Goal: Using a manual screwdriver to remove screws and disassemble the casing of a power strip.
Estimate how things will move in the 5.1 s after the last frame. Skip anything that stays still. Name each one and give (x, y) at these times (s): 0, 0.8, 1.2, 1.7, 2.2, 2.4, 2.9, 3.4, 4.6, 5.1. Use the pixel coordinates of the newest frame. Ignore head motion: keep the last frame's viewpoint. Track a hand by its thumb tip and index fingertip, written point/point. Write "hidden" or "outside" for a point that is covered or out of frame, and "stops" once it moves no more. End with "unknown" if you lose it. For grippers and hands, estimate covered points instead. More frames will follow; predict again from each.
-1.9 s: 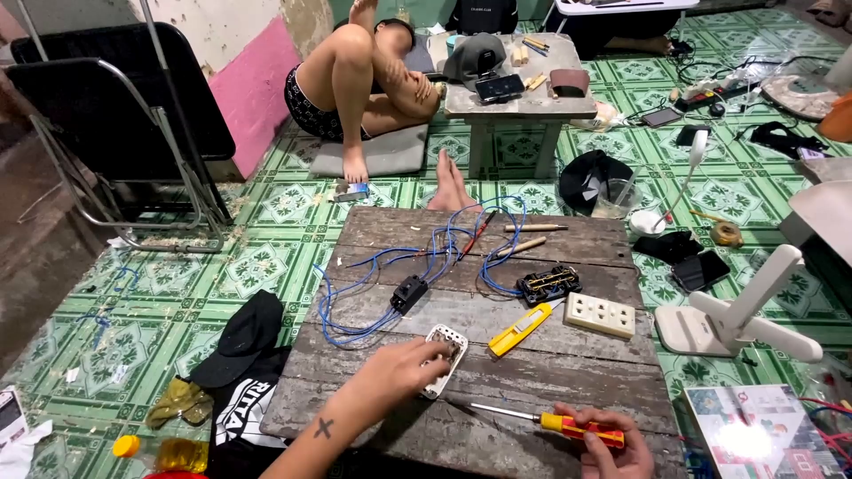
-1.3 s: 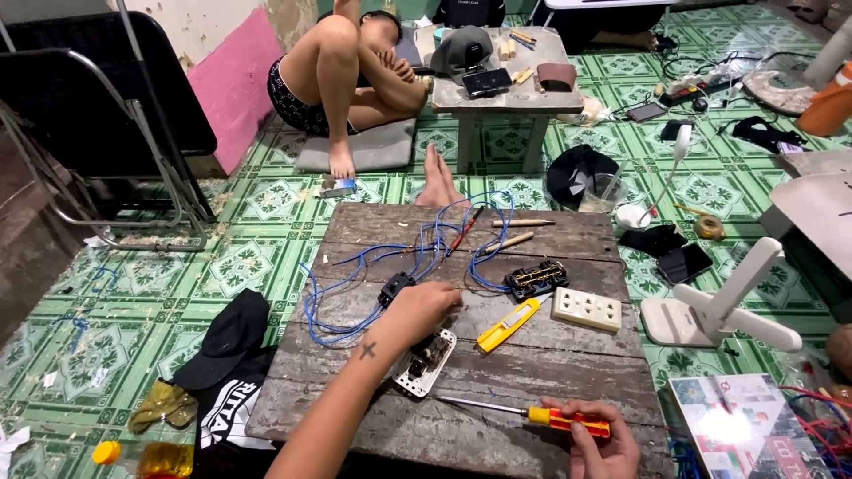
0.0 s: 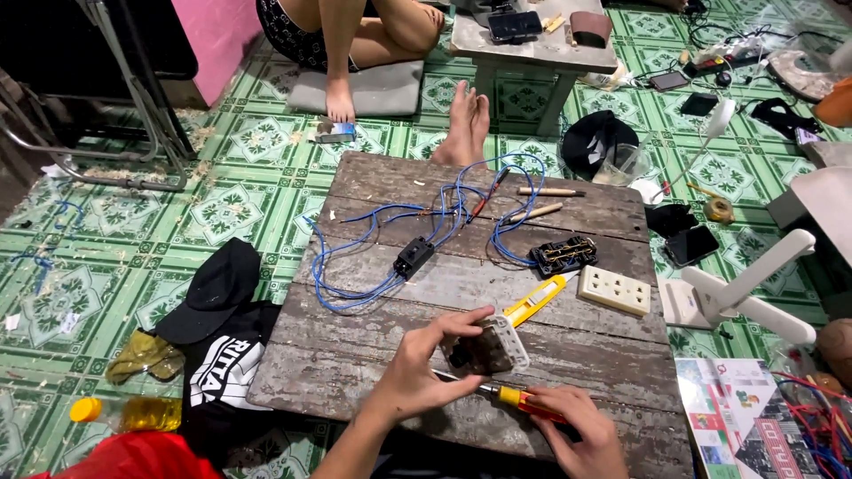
white power strip casing with dark inner block: (485, 347) (463, 332) (468, 346) (467, 337) (462, 332) (448, 335) (438, 347) (425, 339) (468, 242) (467, 249)
screwdriver with red and yellow handle: (510, 395) (511, 394) (514, 395) (516, 397) (514, 397) (511, 400) (510, 402) (511, 387) (552, 358) (552, 358)
left hand: (483, 377)/(481, 332) (480, 360)/(457, 301) (459, 340)/(470, 300) (444, 363)/(466, 283) (444, 353)/(440, 273) (446, 333)/(426, 267) (446, 360)/(442, 305) (432, 353)/(428, 300) (469, 253)/(456, 210) (462, 248)/(459, 218)
right hand: (533, 418)/(528, 397) (532, 415)/(527, 396) (533, 416)/(527, 397) (535, 417)/(527, 398) (532, 419)/(527, 397) (523, 422)/(522, 394) (520, 421)/(521, 395) (525, 407)/(526, 381) (508, 270)/(502, 259) (505, 270)/(495, 260)

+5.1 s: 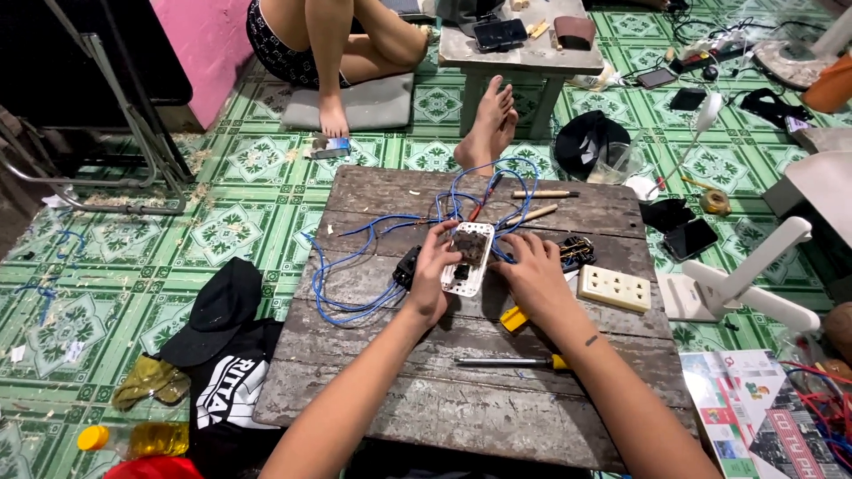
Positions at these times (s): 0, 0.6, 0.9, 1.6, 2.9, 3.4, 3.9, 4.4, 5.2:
white power strip casing with dark inner block: (467, 258) (467, 257) (471, 257) (486, 249) (485, 252) (485, 253) (485, 253) (486, 253) (477, 272)
left hand: (461, 258)/(457, 227) (451, 265)/(456, 221) (459, 278)/(460, 229) (491, 282)/(456, 211) (491, 280)/(464, 213) (491, 282)/(465, 213) (494, 281)/(467, 213) (494, 282)/(467, 213) (477, 299)/(463, 240)
right hand: (506, 276)/(496, 267) (504, 276)/(501, 262) (517, 263)/(510, 260) (506, 271)/(504, 270) (497, 276)/(496, 273) (497, 277)/(497, 273) (499, 278)/(497, 274) (501, 279)/(498, 273) (569, 385)/(565, 353)

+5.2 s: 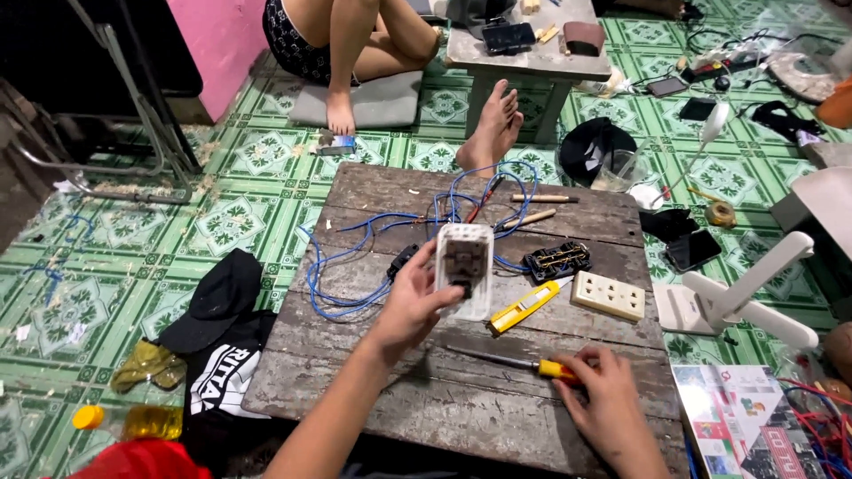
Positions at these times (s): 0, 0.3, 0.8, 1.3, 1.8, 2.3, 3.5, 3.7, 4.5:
white power strip casing with dark inner block: (463, 270) (419, 337) (428, 356) stops
screwdriver with red and yellow handle: (546, 367) (565, 406) (547, 429) (545, 428) (543, 426) (546, 423) (545, 415) stops
left hand: (460, 295)/(453, 238) (411, 355)/(412, 312) (427, 364)/(418, 311) (431, 373)/(420, 316) (431, 369)/(416, 314) (443, 387)/(413, 312) stops
right hand: (554, 388)/(553, 357) (576, 426)/(573, 402) (556, 452)/(553, 418) (553, 453)/(550, 416) (555, 449)/(560, 422) (562, 441)/(561, 416) (554, 431)/(560, 411) (554, 432)/(560, 402) (566, 441)/(576, 416)

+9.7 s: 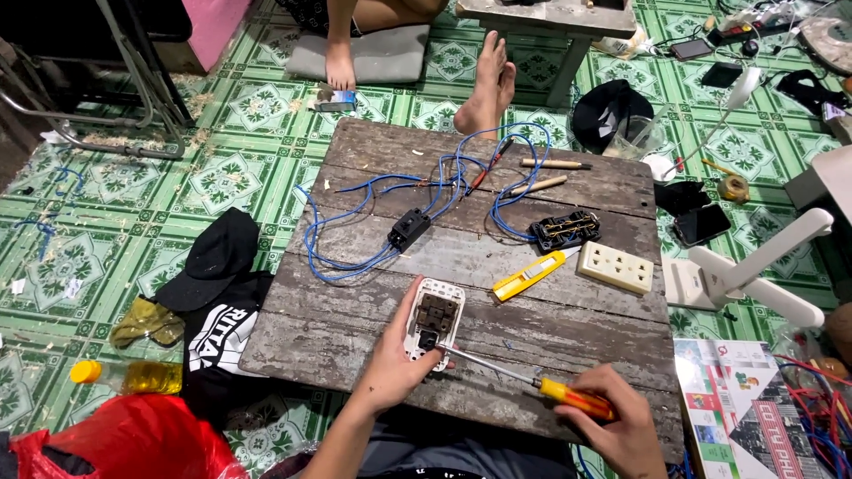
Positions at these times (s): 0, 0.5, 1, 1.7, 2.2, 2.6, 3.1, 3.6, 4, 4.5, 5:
right hand: (555, 411)/(571, 392) (568, 406)/(568, 392) (554, 416)/(555, 387) (551, 421)/(554, 384) (553, 420)/(553, 382) (552, 417)/(552, 385) (544, 424)/(549, 387) (548, 414)/(552, 390) (552, 415)/(552, 393) (547, 423)/(548, 391) (549, 421)/(546, 388)

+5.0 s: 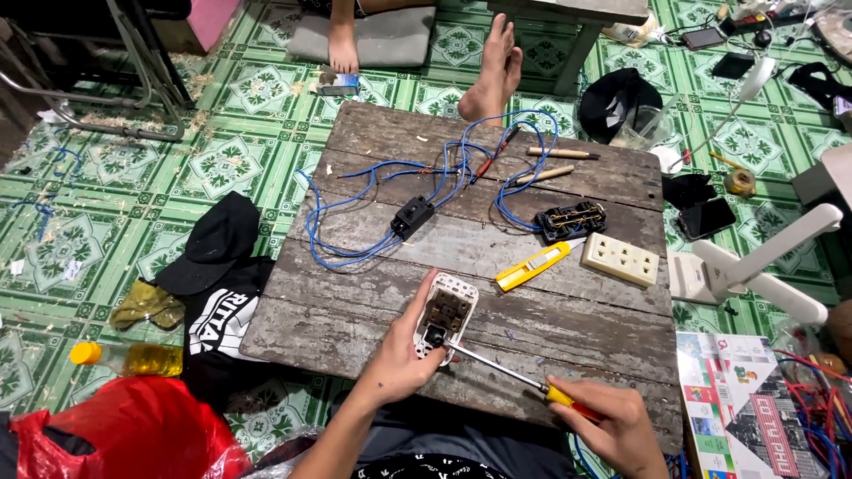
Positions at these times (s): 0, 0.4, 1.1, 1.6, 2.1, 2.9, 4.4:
white power strip casing with dark inner block: (445, 317) (410, 298) (434, 306) (432, 304) (443, 308) (451, 308) (465, 313)
screwdriver with red and yellow handle: (552, 392) (550, 352) (537, 321) stops
left hand: (442, 348)/(433, 266) (429, 319)/(382, 259) (452, 328)/(418, 263) (443, 326)/(417, 265) (442, 327)/(429, 269) (442, 325)/(433, 271) (468, 330)/(437, 273)
right hand: (551, 411)/(549, 378) (551, 368)/(550, 340) (518, 251)/(519, 238) (504, 232)/(510, 226) (495, 233)/(498, 226) (516, 263)/(512, 256) (480, 337)/(482, 333)

